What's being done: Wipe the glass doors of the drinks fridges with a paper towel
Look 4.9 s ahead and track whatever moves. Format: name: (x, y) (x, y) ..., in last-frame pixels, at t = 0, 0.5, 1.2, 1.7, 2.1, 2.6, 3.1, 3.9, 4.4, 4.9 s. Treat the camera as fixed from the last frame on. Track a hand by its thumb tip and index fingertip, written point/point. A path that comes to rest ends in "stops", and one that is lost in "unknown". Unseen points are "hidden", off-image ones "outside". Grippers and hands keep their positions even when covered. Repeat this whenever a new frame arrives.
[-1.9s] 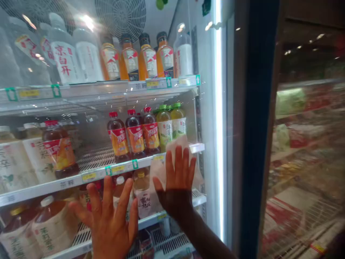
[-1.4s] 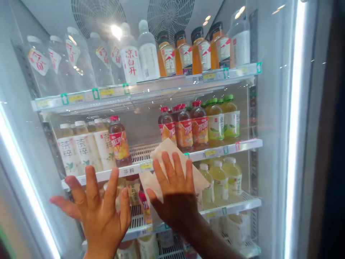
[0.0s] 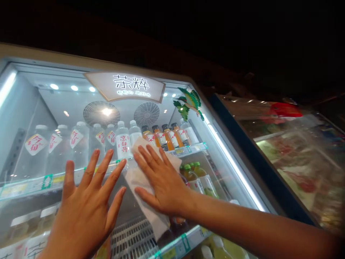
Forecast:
white paper towel: (153, 180) (186, 146) (209, 136) (187, 147) (153, 153) (114, 143) (117, 182) (224, 172) (258, 214) (254, 258)
left hand: (128, 192)/(128, 162) (186, 170)/(184, 145) (212, 156)/(210, 137) (173, 161)/(170, 140) (122, 170)/(120, 145) (81, 180)/(81, 153) (81, 222)/(84, 183) (212, 209)/(203, 178) (231, 236)/(223, 203) outside
right hand: (135, 179)/(135, 148) (174, 151)/(176, 129) (198, 141)/(199, 123) (173, 147)/(170, 125) (137, 152)/(129, 132) (93, 148)/(86, 127) (99, 179)/(89, 157) (214, 190)/(203, 165) (239, 228)/(235, 195) outside/(236, 233)

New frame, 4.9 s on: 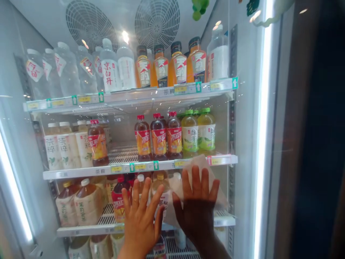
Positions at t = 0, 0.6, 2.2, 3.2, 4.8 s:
white paper towel: (194, 189) (120, 210) (232, 246) (203, 206) (174, 203)
left hand: (163, 205)/(165, 186) (101, 214)/(97, 198) (169, 237)/(177, 227) (140, 237)/(140, 221) unknown
right hand: (177, 190)/(187, 171) (113, 209)/(109, 190) (213, 239)/(222, 222) (186, 212)/(198, 197) (166, 207)/(172, 192)

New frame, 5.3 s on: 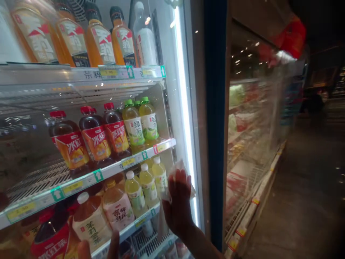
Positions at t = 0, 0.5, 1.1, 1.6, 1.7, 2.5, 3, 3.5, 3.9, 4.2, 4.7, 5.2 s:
white paper towel: (174, 191) (182, 210) (154, 258) outside outside outside outside outside outside outside outside outside
right hand: (166, 203)/(171, 183) (170, 215)/(174, 197) outside outside outside outside outside outside outside outside outside outside

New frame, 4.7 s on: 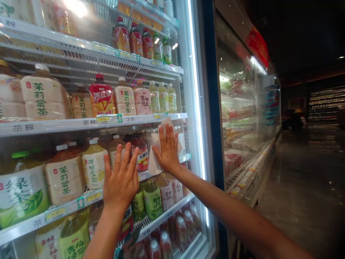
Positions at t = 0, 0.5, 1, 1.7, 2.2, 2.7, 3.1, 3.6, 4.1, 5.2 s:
white paper towel: (163, 144) (163, 131) (152, 127) (100, 175) (87, 192) (114, 187) (153, 147) (187, 149) (191, 158) (102, 209)
left hand: (138, 167)/(139, 148) (137, 167)/(139, 148) (137, 167)/(138, 149) (63, 191)/(46, 165) (54, 206)/(36, 184) (79, 216)/(70, 190) (138, 180)/(138, 157) (181, 160)/(187, 141) (179, 163)/(185, 145) (58, 230)/(44, 208)
right hand: (153, 149)/(161, 131) (151, 141)/(157, 120) (141, 131)/(146, 110) (88, 187)/(78, 162) (75, 208)/(61, 184) (101, 201)/(91, 177) (140, 162)/(141, 140) (172, 157)/(181, 138) (181, 159)/(190, 144) (89, 213)/(77, 191)

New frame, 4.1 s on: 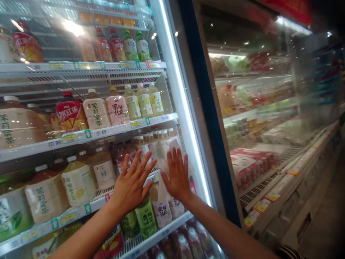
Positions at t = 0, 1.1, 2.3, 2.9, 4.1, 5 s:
white paper towel: (171, 173) (58, 239) (112, 208) (118, 177) (123, 200) (111, 197)
left hand: (152, 181)/(155, 160) outside (89, 184)/(78, 165) (88, 185)/(78, 166) stops
right hand: (162, 174)/(168, 156) (52, 239)/(32, 220) (105, 207)/(95, 189) (111, 185)/(103, 166) (117, 189)/(115, 169) (106, 192)/(102, 173)

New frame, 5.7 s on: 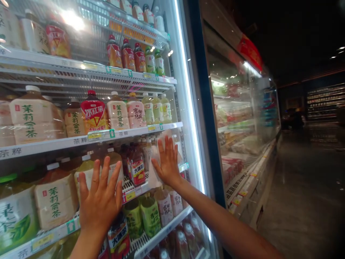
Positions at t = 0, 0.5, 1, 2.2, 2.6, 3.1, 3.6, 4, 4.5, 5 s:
white paper towel: (163, 156) (177, 149) (181, 152) (76, 146) (75, 151) (128, 137) (162, 150) (174, 178) (182, 201) (170, 235)
left hand: (123, 182)/(120, 163) (123, 182)/(121, 162) (123, 181)/(122, 162) (20, 200)/(2, 172) (16, 198)/outside (83, 173)/(79, 147) (141, 160)/(145, 139) (159, 197)/(165, 177) (157, 225)/(163, 203) (144, 237)/(148, 214)
right hand: (152, 163)/(160, 146) (167, 154)/(176, 138) (173, 157)/(181, 142) (49, 171)/(51, 138) (47, 173)/(44, 141) (109, 152)/(112, 127) (149, 154)/(159, 136) (162, 179)/(173, 163) (172, 202)/(183, 187) (159, 220)/(170, 203)

